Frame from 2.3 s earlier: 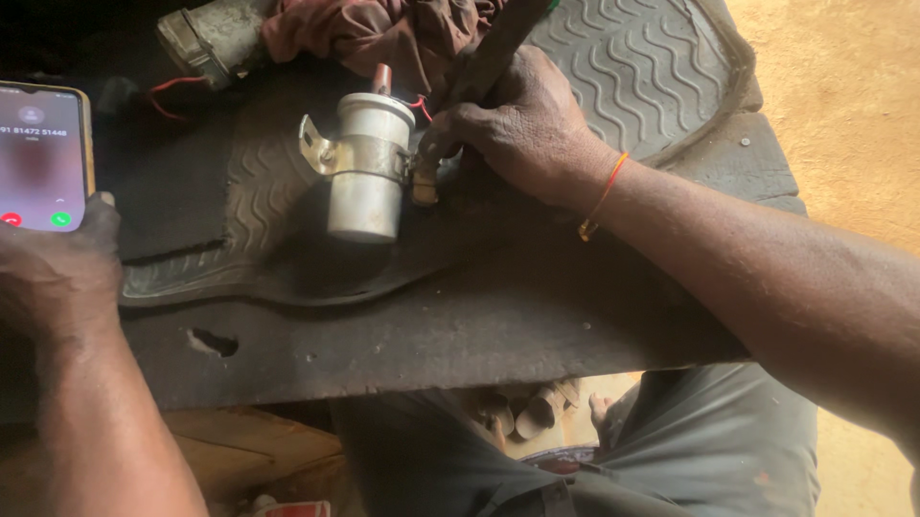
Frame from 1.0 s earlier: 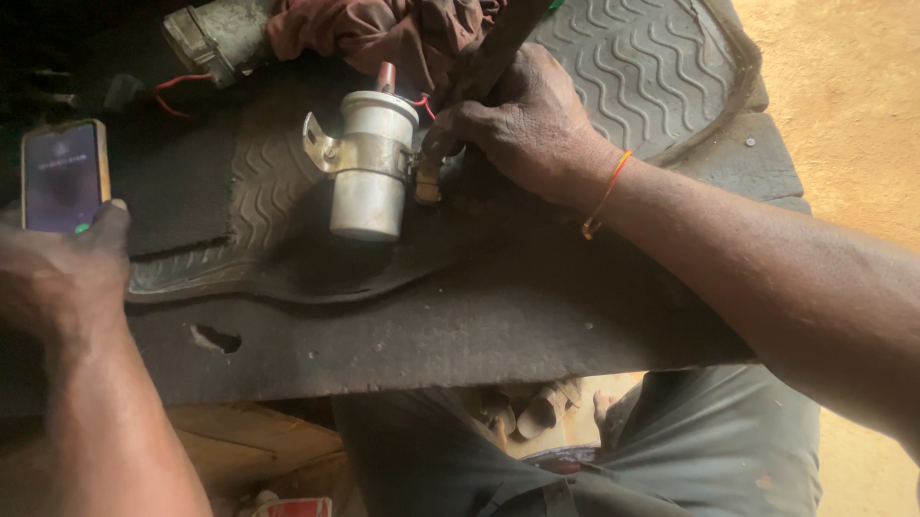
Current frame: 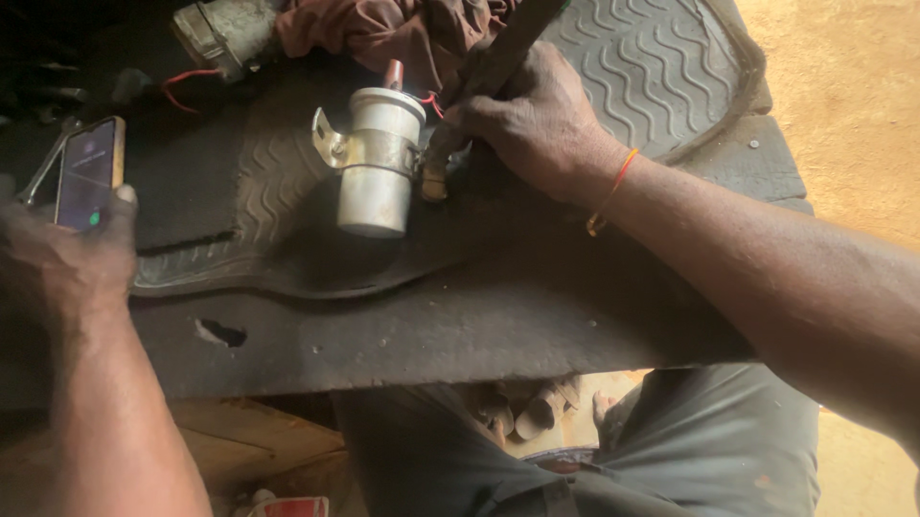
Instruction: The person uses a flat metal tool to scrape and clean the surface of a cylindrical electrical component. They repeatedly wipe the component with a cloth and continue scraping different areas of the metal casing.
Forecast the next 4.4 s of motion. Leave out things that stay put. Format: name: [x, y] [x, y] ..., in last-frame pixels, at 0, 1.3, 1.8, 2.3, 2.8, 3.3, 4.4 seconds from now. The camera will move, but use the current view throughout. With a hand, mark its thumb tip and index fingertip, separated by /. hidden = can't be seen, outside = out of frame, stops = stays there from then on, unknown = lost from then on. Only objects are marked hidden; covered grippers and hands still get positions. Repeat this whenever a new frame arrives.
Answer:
smartphone in a tan case: [89, 181] [43, 207] stops
flat metal hacksaw blade: [517, 32] [563, 45] [579, 46] [568, 54] [609, 96] [603, 93] [632, 107]
left hand: [122, 204]/[8, 199] [341, 22]/outside unknown
right hand: [455, 115]/[456, 104] [443, 140]/[441, 129] [440, 146]/[439, 124] [434, 156]/[432, 148] [442, 181]/[430, 171] [436, 173]/[431, 164] [443, 168]/[437, 161]

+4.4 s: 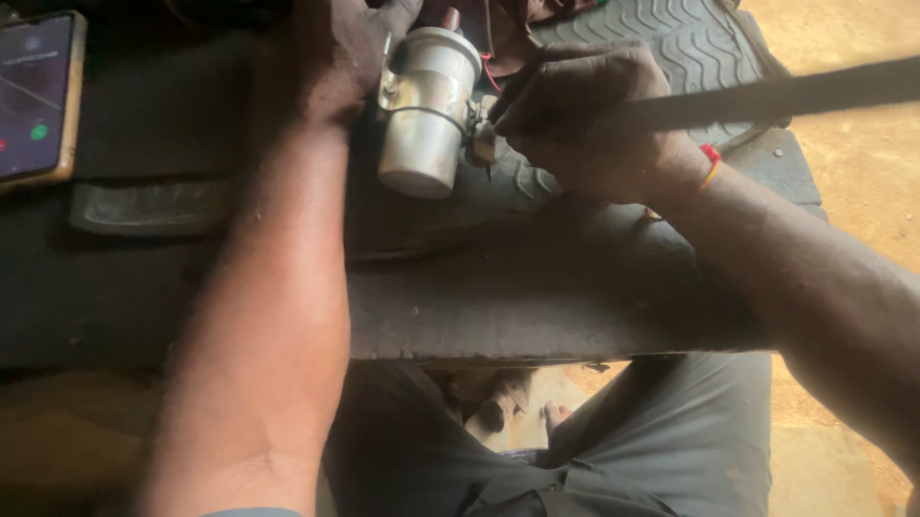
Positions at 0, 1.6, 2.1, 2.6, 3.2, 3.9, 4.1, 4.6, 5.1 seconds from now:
flat metal hacksaw blade: [733, 102] [653, 306] [747, 38] [647, 28] [674, 22] [693, 43] [697, 47] [666, 32] [646, 29]
silver cylindrical ignition coil with bracket: [428, 111] hidden [428, 119] [428, 109] [430, 89] [416, 105] stops
right hand: [519, 136]/[518, 127] [502, 143]/[493, 137] [559, 61]/[573, 42] [541, 73]/[541, 53] [532, 80]/[536, 50] [505, 100]/[513, 66] [512, 104]/[511, 84] [503, 96]/[506, 77] [496, 86]/[509, 62]

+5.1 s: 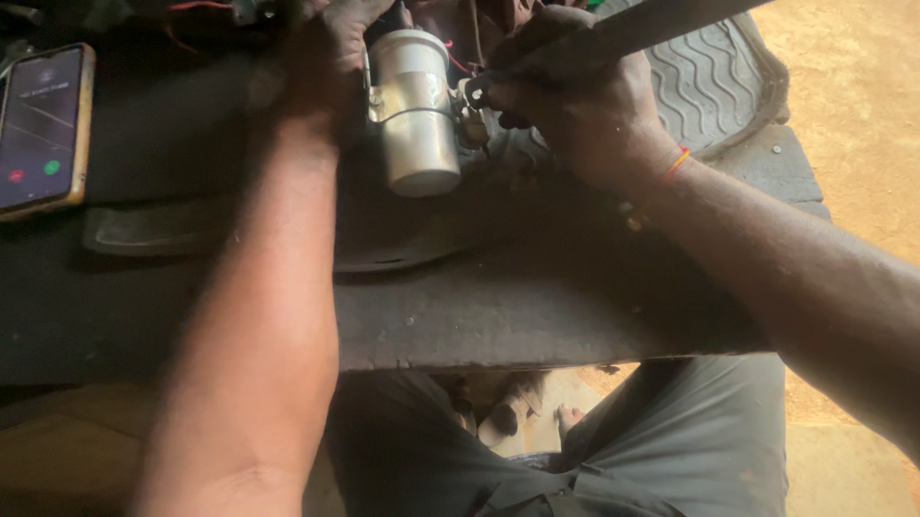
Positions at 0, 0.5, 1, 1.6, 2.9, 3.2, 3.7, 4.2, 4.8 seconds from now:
flat metal hacksaw blade: [644, 26] [658, 20] [632, 13] [637, 5] [652, 35] [715, 75] [735, 122] [731, 184] [742, 171]
silver cylindrical ignition coil with bracket: [415, 111] [416, 110] [419, 113] [417, 114] [423, 114] [425, 116] [427, 112] [430, 114] [435, 112]
left hand: outside outside outside outside outside/[406, 4] outside outside outside/[412, 2] outside
right hand: [492, 90]/[504, 66] [525, 85]/[524, 64] [509, 77]/[506, 68] [503, 83]/[503, 76] [508, 101]/[511, 91] [524, 120]/[526, 112] [506, 112]/[521, 101] [509, 124]/[515, 109] [513, 120]/[516, 107]

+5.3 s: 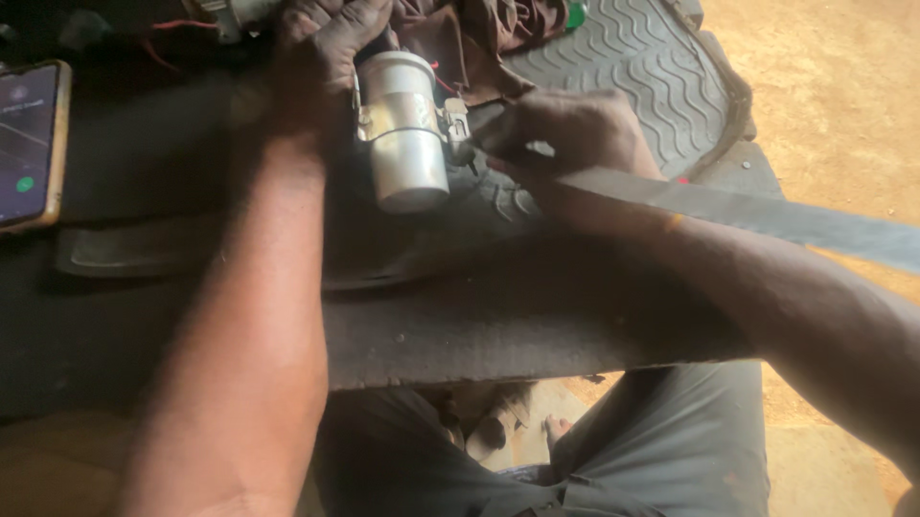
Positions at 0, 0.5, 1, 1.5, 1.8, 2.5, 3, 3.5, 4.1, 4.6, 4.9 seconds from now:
flat metal hacksaw blade: [704, 205] [698, 200] [694, 214] [694, 199] [689, 215] [692, 191] [686, 233] [675, 246] [702, 186] [691, 172] [691, 154]
right hand: [487, 150]/[494, 137] [487, 145]/[487, 132] [484, 161]/[492, 149] [488, 151]/[499, 145] [478, 148]/[484, 143] [485, 152]/[492, 140] [477, 147]/[480, 139] [472, 140]/[481, 135] [499, 125]/[499, 107] [480, 127]/[484, 115] [484, 137]/[489, 124]

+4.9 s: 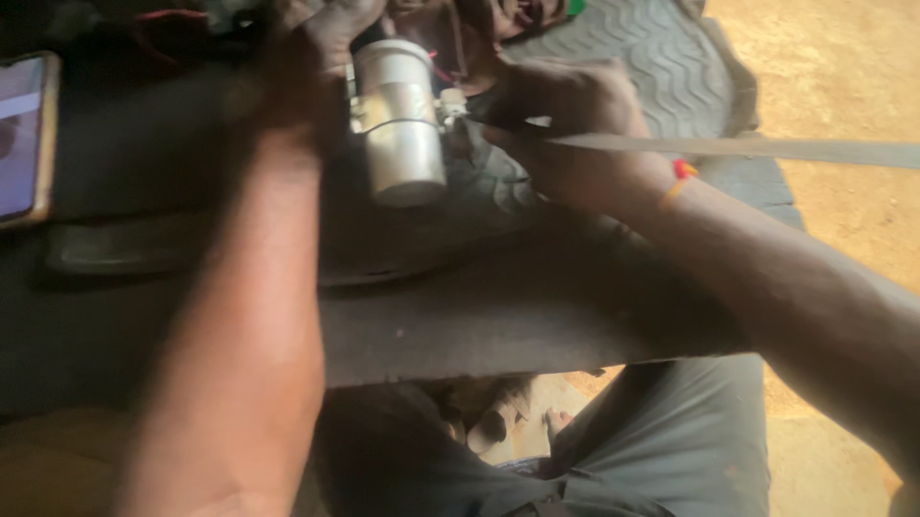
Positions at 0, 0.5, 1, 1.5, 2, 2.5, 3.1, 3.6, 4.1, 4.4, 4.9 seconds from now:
flat metal hacksaw blade: [697, 146] [657, 101] [657, 80] [643, 67] [578, 54] [732, 141] [567, 201] [661, 188] [778, 173] [712, 169] [706, 165]
left hand: outside/[378, 12] outside/[381, 31] outside/[375, 23] outside/[375, 17] outside/[375, 14] outside/[377, 18] outside/[379, 0] outside/[379, 12] outside/[387, 18] outside/[384, 9] outside/[378, 11]
right hand: [484, 130]/[489, 117] [509, 109]/[513, 88] [496, 141]/[499, 125] [497, 144]/[497, 129] [499, 139]/[499, 129] [555, 38]/[522, 14] [582, 34]/[536, 3] [527, 93]/[507, 33] [511, 153]/[486, 133] [514, 153]/[484, 135] [505, 150]/[479, 126]

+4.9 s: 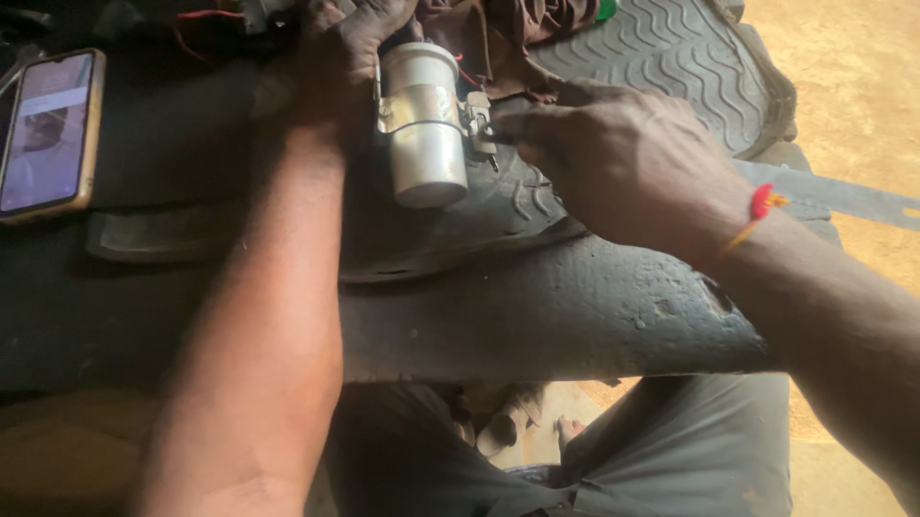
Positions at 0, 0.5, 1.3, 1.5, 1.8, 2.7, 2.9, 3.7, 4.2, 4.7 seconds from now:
flat metal hacksaw blade: [740, 174] [717, 179] [707, 175] [708, 174] [704, 171] [701, 180] [697, 171] [695, 178] [706, 181] [698, 167]
right hand: [530, 153]/[504, 128] [518, 135]/[491, 113] [511, 129]/[488, 101] [513, 127]/[493, 100] [506, 133]/[487, 101] [502, 136]/[475, 103] [505, 127]/[481, 98] [513, 129]/[490, 101] [509, 143]/[487, 116] [509, 135]/[479, 108]

